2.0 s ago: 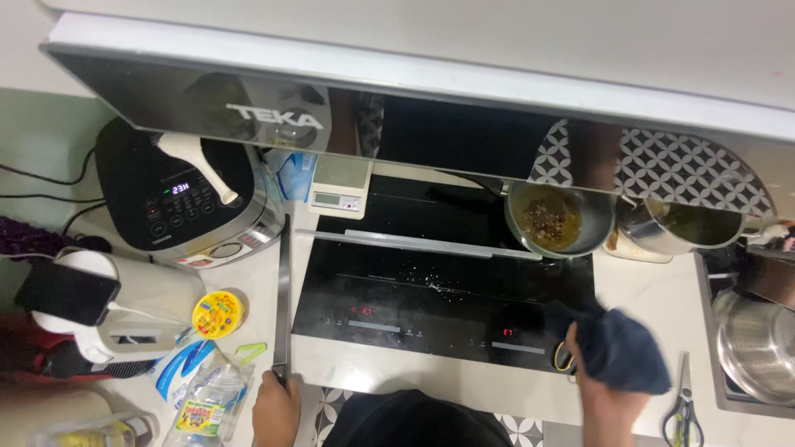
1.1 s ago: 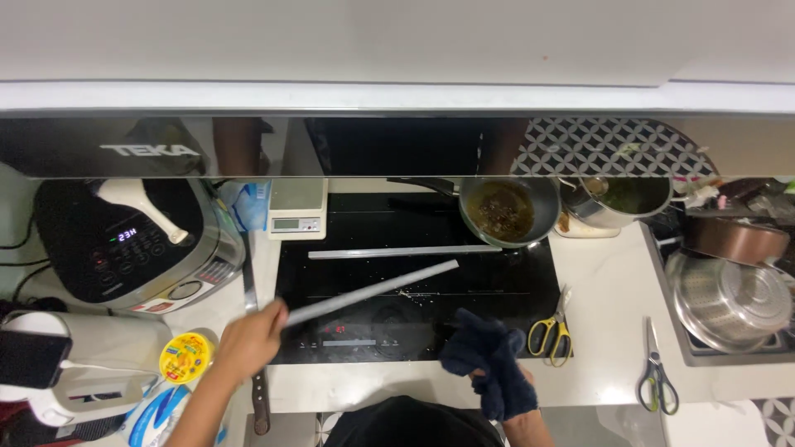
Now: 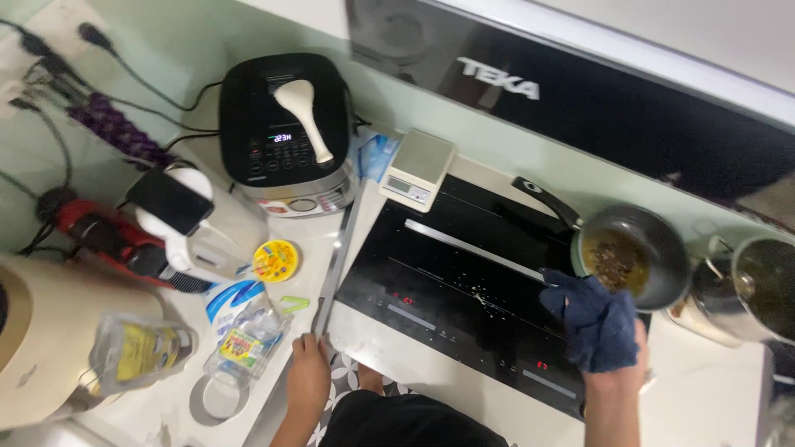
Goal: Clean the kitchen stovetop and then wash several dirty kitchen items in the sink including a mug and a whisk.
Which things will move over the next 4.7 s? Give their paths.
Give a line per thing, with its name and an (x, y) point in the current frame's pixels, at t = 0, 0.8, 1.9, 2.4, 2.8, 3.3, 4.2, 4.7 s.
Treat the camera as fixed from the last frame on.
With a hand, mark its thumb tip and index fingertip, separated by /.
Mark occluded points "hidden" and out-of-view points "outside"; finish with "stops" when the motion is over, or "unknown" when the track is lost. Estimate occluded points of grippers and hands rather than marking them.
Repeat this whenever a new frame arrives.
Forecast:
dark blue cloth: (594, 320) (553, 394) (539, 290) (528, 329) (529, 337) hidden hidden hidden
long metal bar: (339, 263) (336, 253) (336, 253) (336, 253) (331, 253) (362, 297) (283, 297) outside
long metal bar: (489, 256) (482, 250) (400, 309) (340, 257) (342, 252) (376, 285) (303, 280) outside
long knife with wooden handle: (329, 276) (329, 276) (329, 276) (329, 276) (326, 260) (362, 299) (285, 300) outside
left hand: (324, 342)/(316, 347) (416, 220)/(419, 216) (320, 397)/(315, 392) (325, 329)/(301, 323) (327, 332)/(310, 335) (362, 413)/(338, 403) unknown
right hand: (628, 300)/(596, 288) (588, 375)/(553, 351) (540, 259)/(534, 263) (518, 336)/(543, 310) (515, 335)/(539, 308) (345, 291)/(348, 308) (272, 373)/(311, 373) outside

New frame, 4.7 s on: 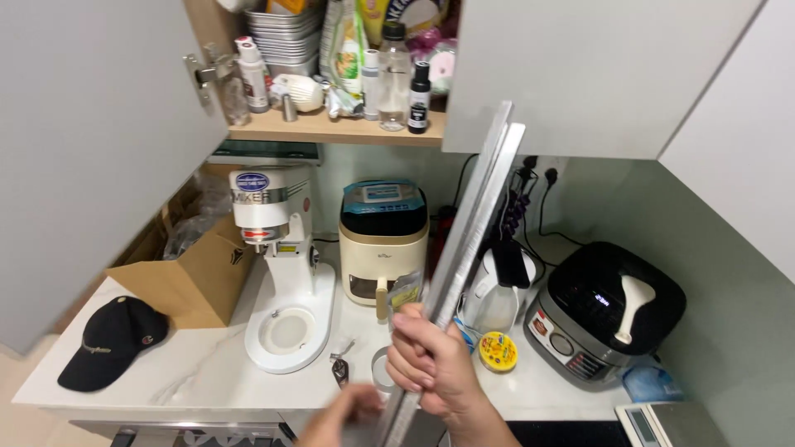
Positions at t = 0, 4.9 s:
silver pouch with yellow label: (405, 293) (400, 270)
right hand: (401, 317)/(429, 346) (382, 291)/(421, 238)

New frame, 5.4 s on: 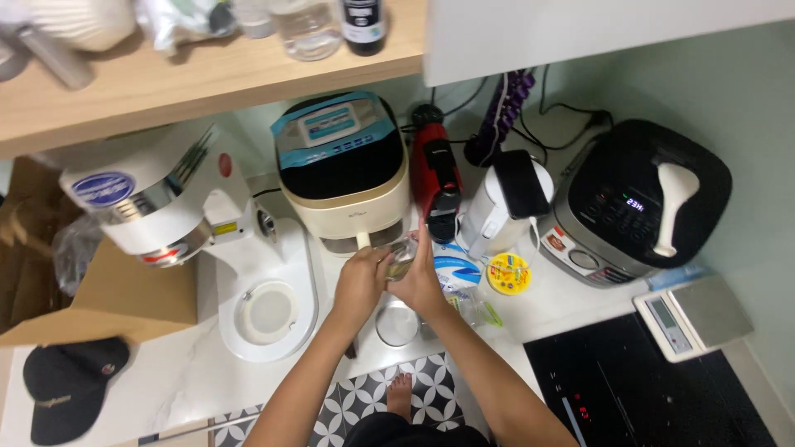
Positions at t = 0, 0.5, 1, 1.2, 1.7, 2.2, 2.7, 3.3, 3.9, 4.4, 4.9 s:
silver pouch with yellow label: (400, 257) (392, 260) (404, 255) (420, 273) hidden hidden hidden (414, 334) (478, 409) outside outside
small metal sieve: hidden (391, 255) (402, 245) (437, 241) outside outside hidden hidden hidden hidden hidden
left hand: (391, 263)/(388, 246) (380, 294)/(394, 278) (372, 262)/(378, 254) (376, 265)/(388, 262) outside outside outside (402, 349)/(371, 339) (445, 411)/(445, 404) outside outside
right hand: (378, 271)/(423, 220) (380, 278)/(416, 225) (384, 286)/(437, 226) (433, 306)/(453, 284) outside outside outside outside (535, 412)/(556, 365) (567, 433)/(565, 429) outside

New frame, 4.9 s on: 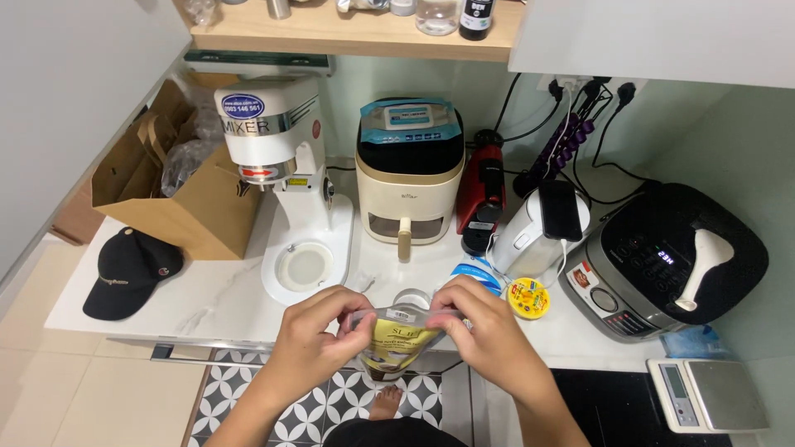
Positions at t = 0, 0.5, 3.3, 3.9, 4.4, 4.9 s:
white cabinet door: (68, 99) (68, 99) hidden (212, 212) (324, 101) (325, 105)
silver pouch with yellow label: (397, 340) (403, 358) hidden hidden hidden hidden
clear plastic jar with colorful label: (434, 301) (434, 301) (434, 301) (426, 251) stops
small piping bag of chocolate: (336, 308) (336, 308) (336, 308) (336, 308) (353, 306) (256, 274)
left hand: (372, 320)/(367, 312) (395, 350)/(390, 339) (157, 281)/(118, 251) (320, 209)/(302, 199) (381, 302)/(360, 304) (309, 277)/(294, 267)
right hand: (441, 322)/(439, 312) (427, 341)/(429, 332) (483, 293)/(497, 299) (444, 265)/(435, 251) (456, 300)/(463, 283) (469, 385)/(469, 384)

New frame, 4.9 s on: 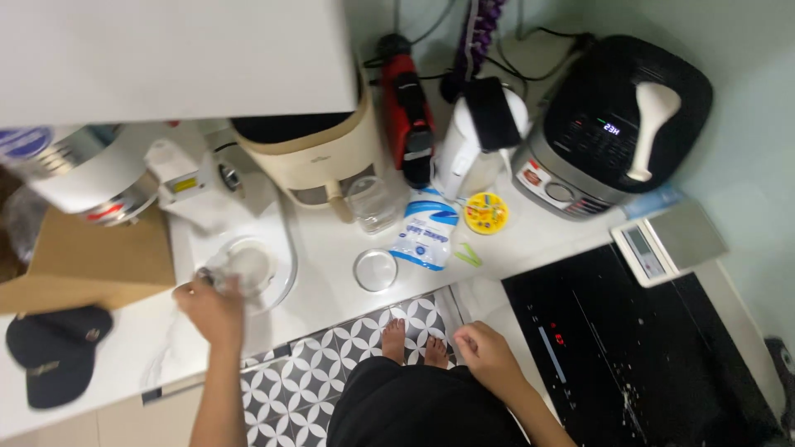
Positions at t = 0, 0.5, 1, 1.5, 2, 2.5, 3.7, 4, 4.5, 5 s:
dark blue cloth: hidden outside outside outside outside outside (679, 320) stops
blue and white sugar bag: (652, 201) (652, 201) (652, 201) (652, 201) (652, 201) (652, 201) (634, 186) (665, 209) (734, 246) (484, 205)
small piping bag of chocolate: (209, 277) hidden hidden hidden hidden hidden hidden hidden hidden (317, 268)
metal ring mold: (375, 269) (428, 288) (600, 424) outside outside hidden hidden hidden hidden hidden
wooden kitchen drawer: hidden hidden hidden (492, 432) outside outside hidden hidden hidden hidden
left hand: (252, 279)/(230, 275) (399, 293)/(401, 297) (544, 379)/(538, 393) outside outside outside/(729, 436) (646, 193)/(642, 192) (660, 217)/(651, 223) (665, 255)/(662, 251) (463, 243)/(458, 246)
right hand: (459, 338)/(458, 337) (465, 410)/(469, 413) outside outside outside outside outside outside outside/(638, 442) (644, 428)/(643, 417)

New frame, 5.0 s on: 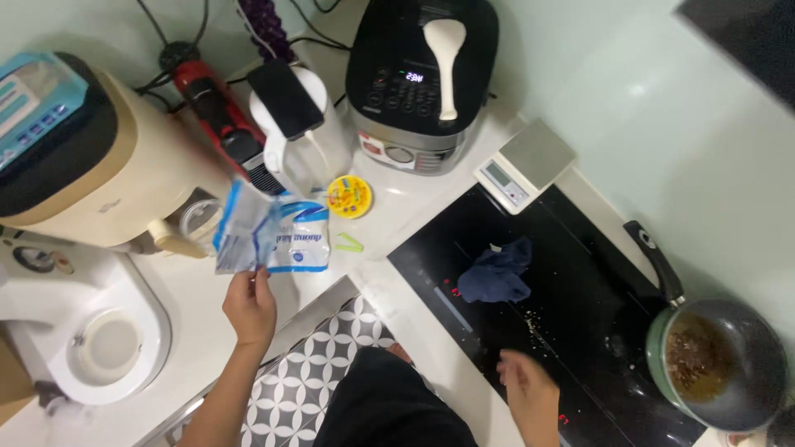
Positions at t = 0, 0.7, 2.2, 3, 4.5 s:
dark blue cloth: (497, 273) (511, 236) hidden hidden (549, 318)
blue and white sugar bag: (248, 227) (222, 184) stops
left hand: (268, 266)/(266, 271) (370, 252)/(378, 262) (581, 206)/(574, 199) (583, 246)/(585, 237) (541, 311)/(553, 291)
right hand: (510, 361)/(507, 351) (484, 261)/(500, 239) outside outside outside

